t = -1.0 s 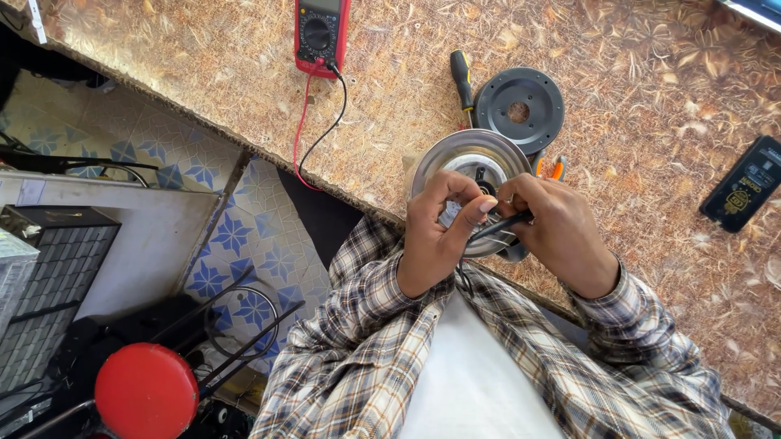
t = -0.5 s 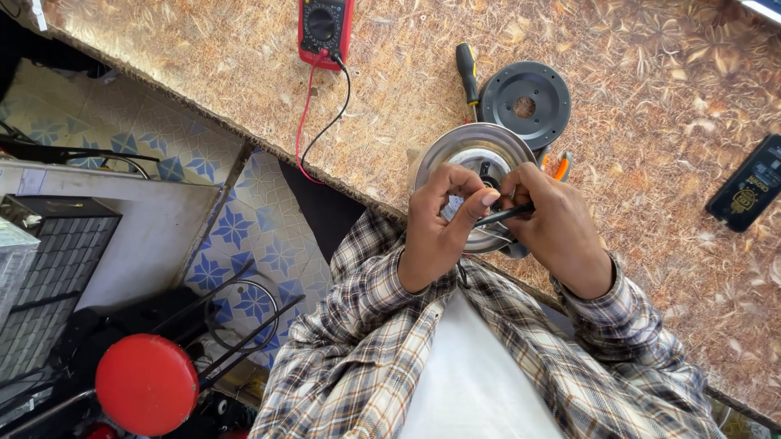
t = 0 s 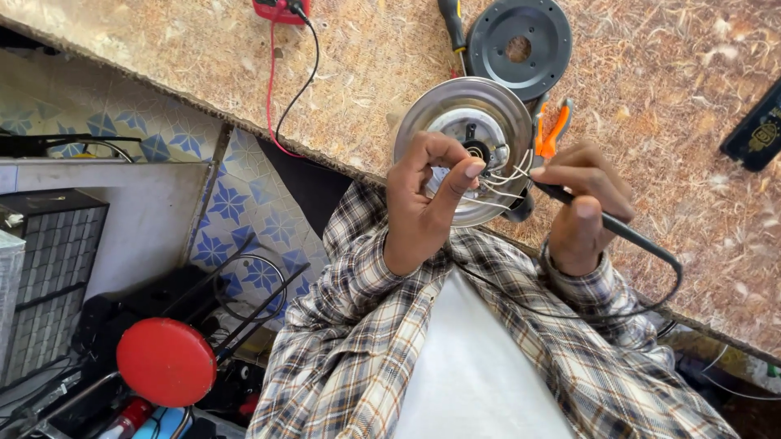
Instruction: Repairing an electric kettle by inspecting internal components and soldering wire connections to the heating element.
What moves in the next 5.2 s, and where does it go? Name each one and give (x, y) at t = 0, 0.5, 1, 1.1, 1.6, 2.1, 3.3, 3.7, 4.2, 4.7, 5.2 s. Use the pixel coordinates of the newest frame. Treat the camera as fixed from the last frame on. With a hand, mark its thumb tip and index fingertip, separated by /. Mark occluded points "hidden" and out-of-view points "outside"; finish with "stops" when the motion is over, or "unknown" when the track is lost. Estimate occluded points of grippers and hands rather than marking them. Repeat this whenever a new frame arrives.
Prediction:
black pen-shaped probe with cable: (593, 213) (567, 201) (539, 227) (541, 226) (547, 222) (548, 225) (554, 223) (553, 221) (555, 215) (562, 208) (563, 208)
right hand: (585, 199)/(541, 174) (546, 169)/(527, 174) (514, 194)/(507, 189) (515, 197)/(509, 189) (524, 196)/(514, 185) (523, 204)/(512, 188) (528, 204)/(521, 184) (525, 202)/(514, 186) (524, 195)/(511, 181) (525, 186)/(509, 181) (527, 182)/(511, 181)

